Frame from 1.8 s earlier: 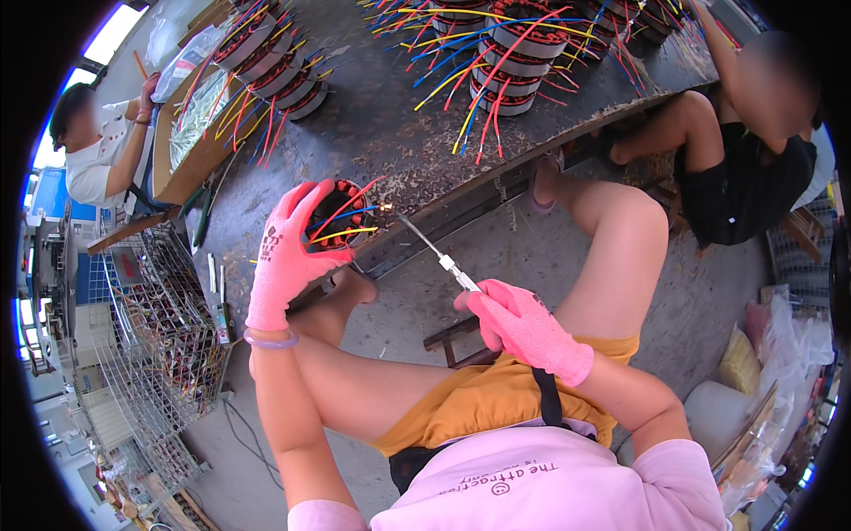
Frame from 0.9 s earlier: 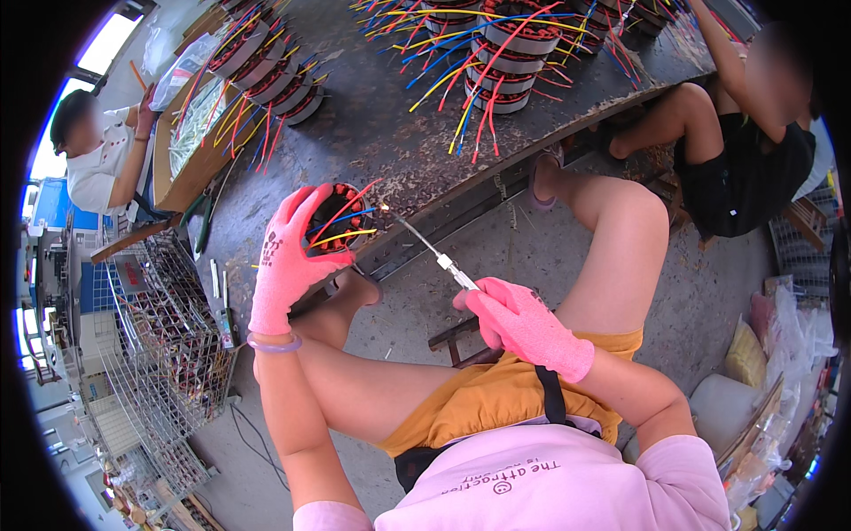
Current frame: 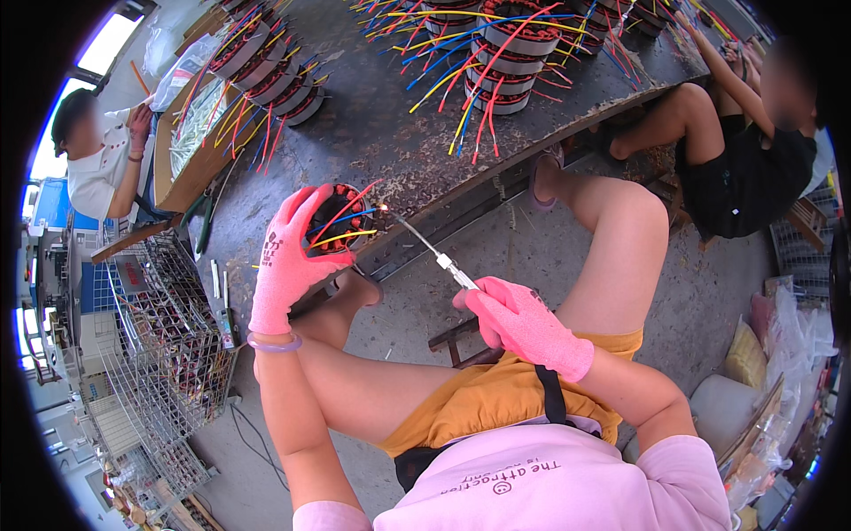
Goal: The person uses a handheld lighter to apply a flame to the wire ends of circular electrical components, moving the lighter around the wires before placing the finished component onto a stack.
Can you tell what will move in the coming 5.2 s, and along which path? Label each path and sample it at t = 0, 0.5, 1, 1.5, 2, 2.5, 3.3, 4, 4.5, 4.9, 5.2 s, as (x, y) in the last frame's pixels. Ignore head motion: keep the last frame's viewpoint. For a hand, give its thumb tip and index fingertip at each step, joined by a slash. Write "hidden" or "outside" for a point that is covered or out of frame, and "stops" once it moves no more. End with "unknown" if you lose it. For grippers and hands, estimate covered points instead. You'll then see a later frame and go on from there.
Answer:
right hand: (470, 297)/(460, 305) (470, 296)/(461, 306) (470, 297)/(462, 310) (469, 297)/(462, 310) (474, 296)/(467, 312) (469, 296)/(460, 308) (474, 294)/(465, 311) (478, 303)/(467, 316) (480, 307)/(473, 324) (478, 307)/(468, 319) (478, 306)/(466, 318)

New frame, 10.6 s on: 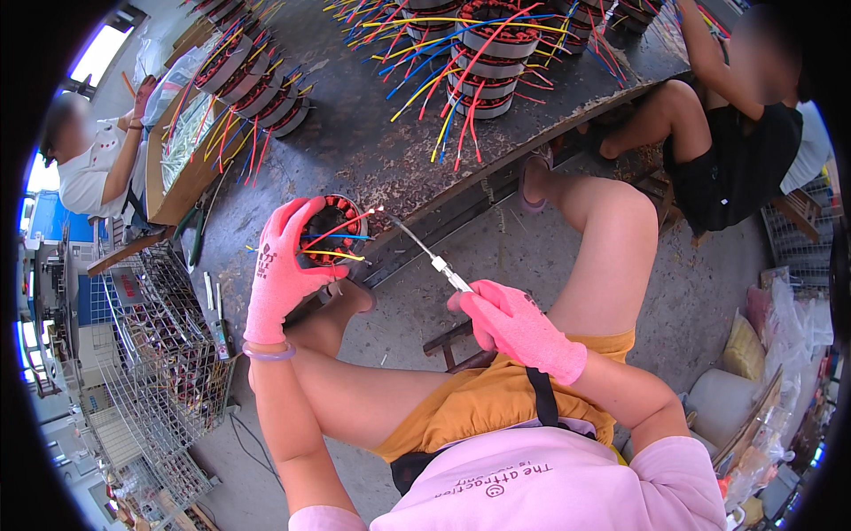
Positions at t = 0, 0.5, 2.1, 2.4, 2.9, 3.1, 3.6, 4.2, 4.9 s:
handheld gas torch lighter: (452, 276) (454, 276) (453, 274) (468, 271) (505, 247) (521, 233) (521, 232) (581, 221) (619, 210)
circular stator with colored wires: (331, 231) (331, 231) (331, 231) (328, 231) (152, 91) (190, 54) (205, 59) (214, 59) (214, 59)
circular stator with colored wires: (499, 28) (499, 28) (499, 28) (499, 28) (499, 28) (499, 28) (499, 28) (499, 28) (479, 36)
left hand: (339, 271)/(322, 201) (339, 272)/(321, 200) (339, 271)/(320, 201) (340, 269)/(315, 203) (181, 109)/(159, 67) (212, 66)/(198, 38) (220, 75)/(204, 46) (315, 95)/(290, 49) (511, 58)/outside
right hand: (466, 298)/(459, 314) (466, 298)/(459, 314) (466, 296)/(457, 312) (483, 294)/(470, 309) (523, 273)/(497, 283) (540, 260)/(511, 270) (542, 258)/(513, 271) (597, 232)/(566, 257) (632, 222)/(604, 237)

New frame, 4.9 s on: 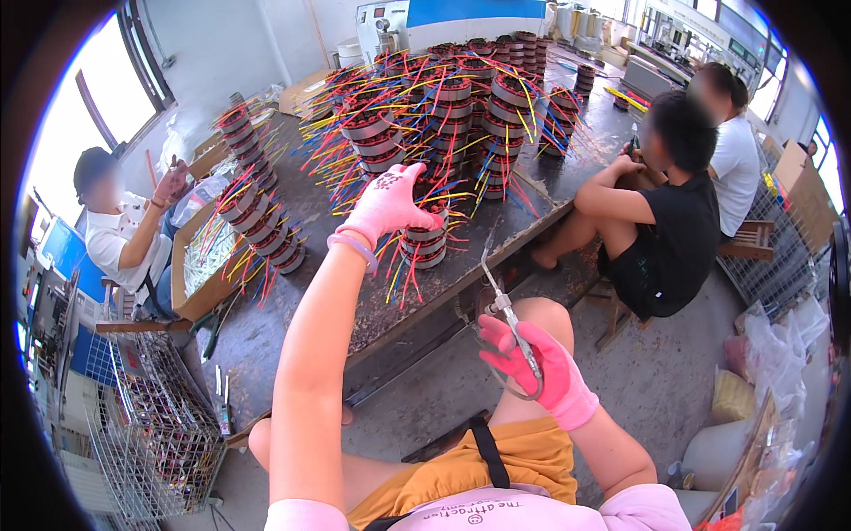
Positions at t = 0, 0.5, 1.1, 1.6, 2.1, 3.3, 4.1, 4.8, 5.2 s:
handheld gas torch lighter: (512, 320) (441, 366) (417, 378) (411, 390) (404, 394) stops
circular stator with colored wires: (418, 206) (304, 328) (310, 343) stops
left hand: (436, 223)/(418, 164) (325, 350)/(299, 297) (343, 354)/(302, 311) (318, 368)/(294, 317) stops
right hand: (524, 326)/(502, 340) (453, 375)/(443, 393) (425, 389)/(421, 401) (421, 400)/(417, 412) (412, 405)/(411, 417) stops

